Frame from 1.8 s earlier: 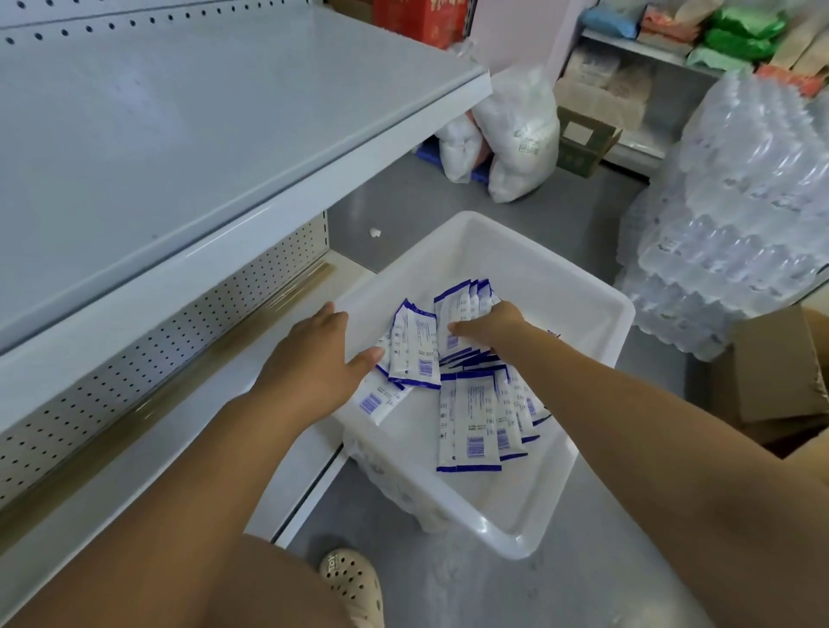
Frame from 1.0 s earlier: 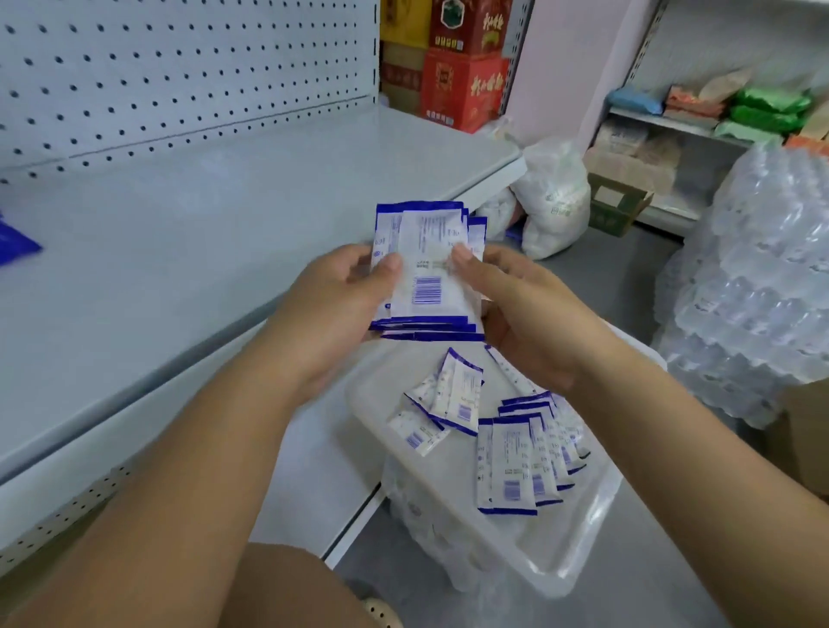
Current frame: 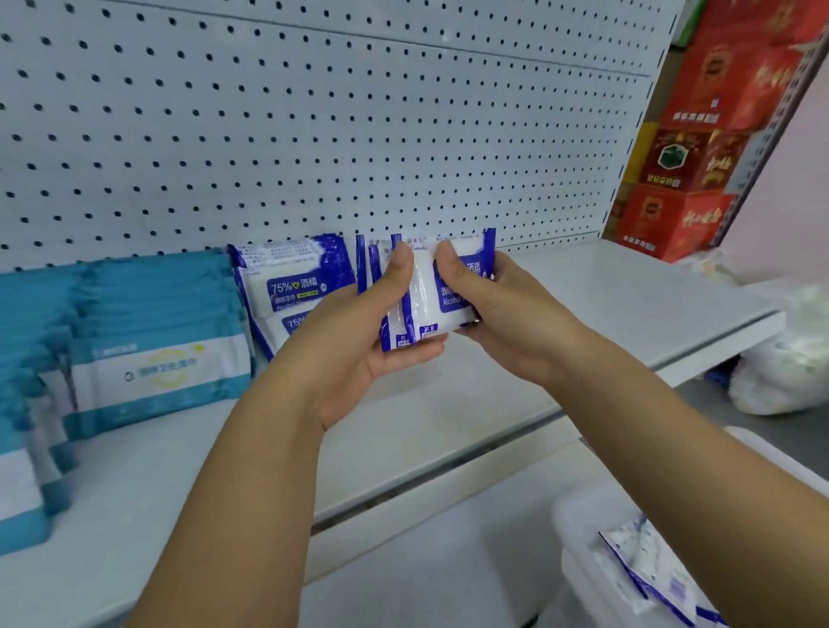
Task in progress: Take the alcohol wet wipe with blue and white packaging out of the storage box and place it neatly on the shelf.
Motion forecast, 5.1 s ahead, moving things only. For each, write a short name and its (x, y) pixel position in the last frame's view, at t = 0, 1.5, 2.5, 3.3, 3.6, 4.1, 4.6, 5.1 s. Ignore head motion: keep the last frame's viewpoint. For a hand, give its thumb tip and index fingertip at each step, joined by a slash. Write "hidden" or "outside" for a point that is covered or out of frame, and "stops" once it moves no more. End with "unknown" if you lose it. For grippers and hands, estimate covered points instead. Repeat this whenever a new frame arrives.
bunch of blue and white alcohol wipe packs: (427, 287) (157, 244) (195, 244) (196, 265) (172, 265) (183, 267) (191, 266) (191, 269)
blue and white alcohol wipe pack: hidden (317, 331) (302, 297) (311, 338) (311, 338) hidden hidden hidden
blue and white alcohol wipe pack: hidden hidden hidden (302, 267) (318, 313) (316, 337) (308, 295) (306, 305)
left hand: (411, 252)/(434, 268) (144, 224)/(133, 236) (179, 230)/(181, 236) (206, 248)/(214, 252) (164, 244)/(165, 254) (173, 245)/(177, 252) (181, 245)/(182, 254) (185, 247)/(188, 258)
right hand: (433, 249)/(427, 258) (325, 323)/(343, 301) (302, 307)/(353, 247) (329, 269)/(341, 268) (332, 306)/(352, 304) (325, 332)/(348, 311) (323, 292)/(346, 264) (318, 307)/(353, 269)

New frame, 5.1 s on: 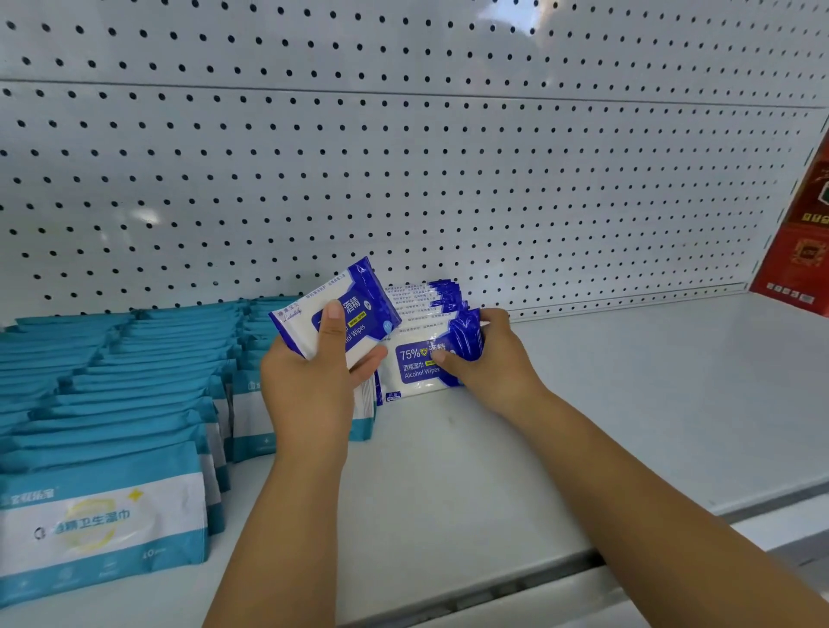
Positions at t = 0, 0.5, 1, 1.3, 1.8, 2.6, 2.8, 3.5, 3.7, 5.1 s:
bunch of blue and white alcohol wipe packs: (337, 317) (379, 331) (432, 334) (444, 361) (433, 363) (434, 388) stops
blue and white alcohol wipe pack: (427, 355) (437, 374) (437, 374) hidden hidden hidden hidden hidden hidden hidden
left hand: (335, 298)/(332, 306) (364, 307)/(373, 319) (385, 326)/(353, 308) (412, 367)/(367, 316) (409, 376)/(372, 319) (437, 390)/(413, 337) (526, 427)/(498, 373) outside outside/(753, 626) outside
right hand: (433, 354)/(468, 317) (476, 285)/(468, 309) (460, 333)/(458, 324) (462, 351)/(477, 353) (454, 376)/(474, 349) (532, 409)/(530, 347) (646, 443)/(635, 379) outside outside outside

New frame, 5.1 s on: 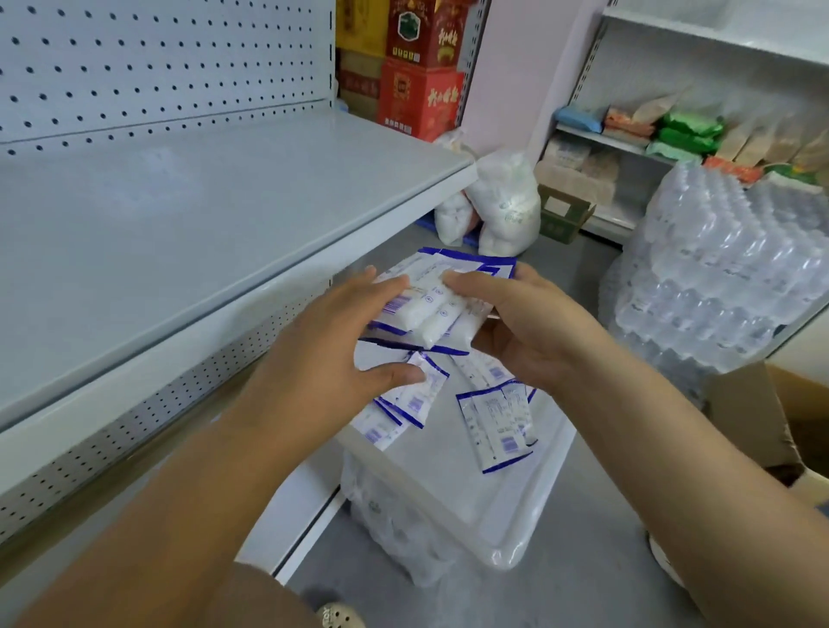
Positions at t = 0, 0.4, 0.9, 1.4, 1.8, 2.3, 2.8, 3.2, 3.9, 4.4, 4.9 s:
bunch of blue and white alcohol wipe packs: (440, 300) (138, 143) outside hidden hidden hidden hidden hidden hidden hidden hidden
blue and white alcohol wipe pack: hidden hidden (149, 151) outside outside outside outside outside outside hidden hidden
left hand: (429, 371)/(411, 280) (234, 208)/(241, 196) outside unknown
right hand: (446, 281)/(455, 268) (327, 169)/(338, 175) (157, 151)/(200, 160) outside outside outside outside outside outside outside outside

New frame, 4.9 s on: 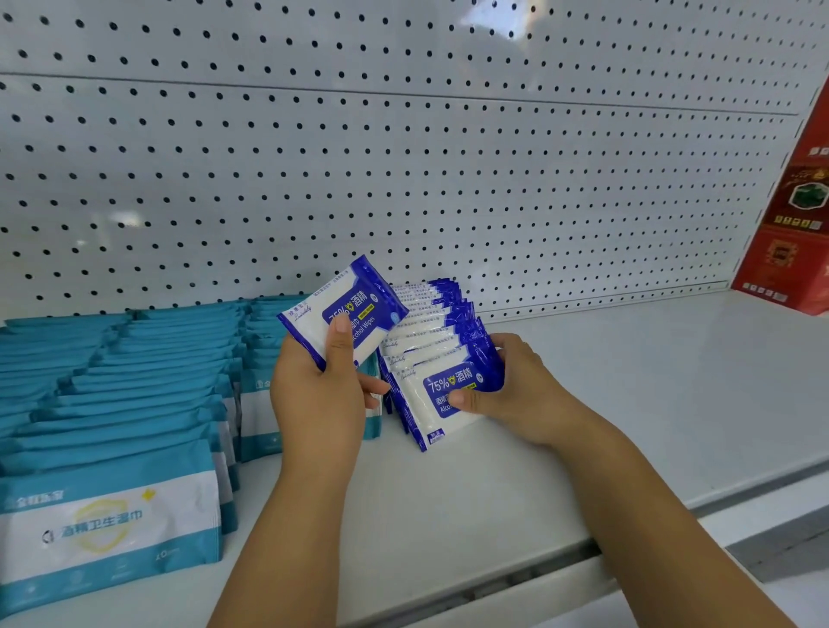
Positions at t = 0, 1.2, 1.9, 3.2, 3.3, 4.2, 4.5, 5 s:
bunch of blue and white alcohol wipe packs: (343, 315) (443, 355) (451, 394) (446, 377) stops
blue and white alcohol wipe pack: (449, 390) (469, 407) hidden hidden hidden hidden hidden hidden
left hand: (335, 314)/(335, 319) (432, 345)/(441, 344) (454, 419)/(399, 335) (551, 412)/(514, 347) (610, 431)/(574, 360) outside/(785, 605) outside/(764, 587) outside
right hand: (442, 402)/(474, 346) (473, 322)/(482, 308) (459, 377)/(485, 344) (635, 419)/(622, 361) (708, 439)/(692, 375) outside outside outside

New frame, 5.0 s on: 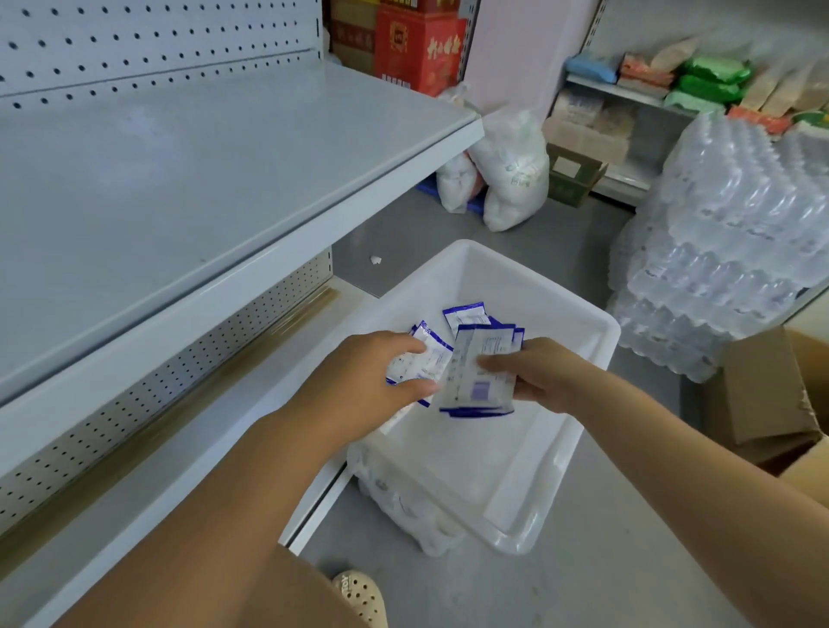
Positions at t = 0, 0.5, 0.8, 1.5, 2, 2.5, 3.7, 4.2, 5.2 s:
bunch of blue and white alcohol wipe packs: (479, 370) (395, 224) (119, 67) hidden hidden hidden outside outside outside
left hand: (439, 383)/(427, 342) (392, 271)/(386, 231) (142, 129)/(160, 135) unknown
right hand: (476, 365)/(480, 355) (421, 186)/(405, 206) (290, 82)/(333, 123) outside outside outside outside outside (433, 247)/(428, 207)

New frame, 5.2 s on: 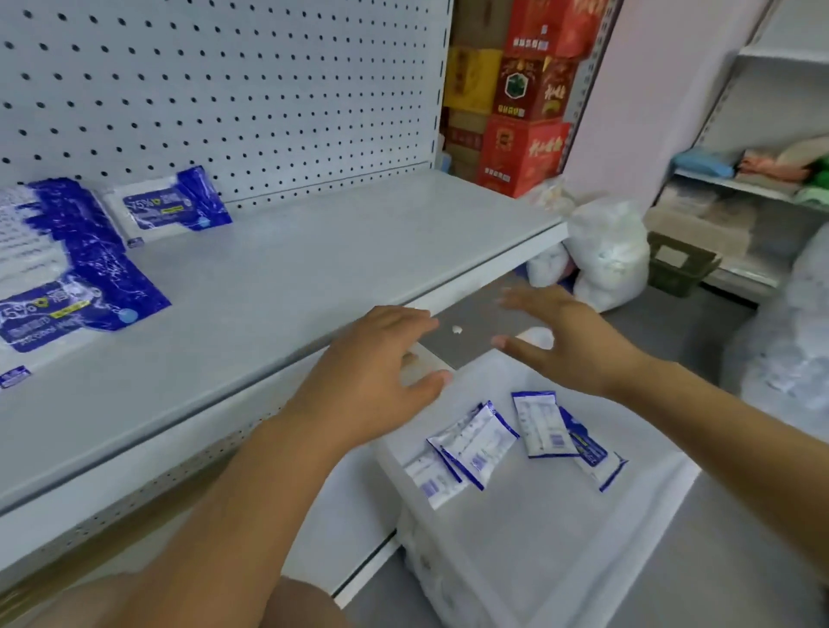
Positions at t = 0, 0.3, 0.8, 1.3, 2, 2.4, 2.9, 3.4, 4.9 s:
bunch of blue and white alcohol wipe packs: (466, 449) (466, 449) (455, 460) (476, 463) (481, 494) (507, 420) (446, 381) (444, 383) (286, 244)
left hand: (444, 371)/(434, 314) (470, 432)/(454, 372) (439, 454)/(417, 395) (434, 438)/(415, 395) (420, 422)/(416, 396) (492, 397)/(461, 381) (444, 410)/(439, 406) (458, 384)/(438, 350) (248, 229)/(251, 224)
right hand: (496, 341)/(497, 304) (513, 427)/(513, 393) (472, 467)/(457, 420) (471, 475)/(476, 441) (449, 504)/(459, 467) (497, 378)/(489, 389) (471, 339)/(450, 366) (468, 355)/(450, 357) (359, 227)/(362, 223)

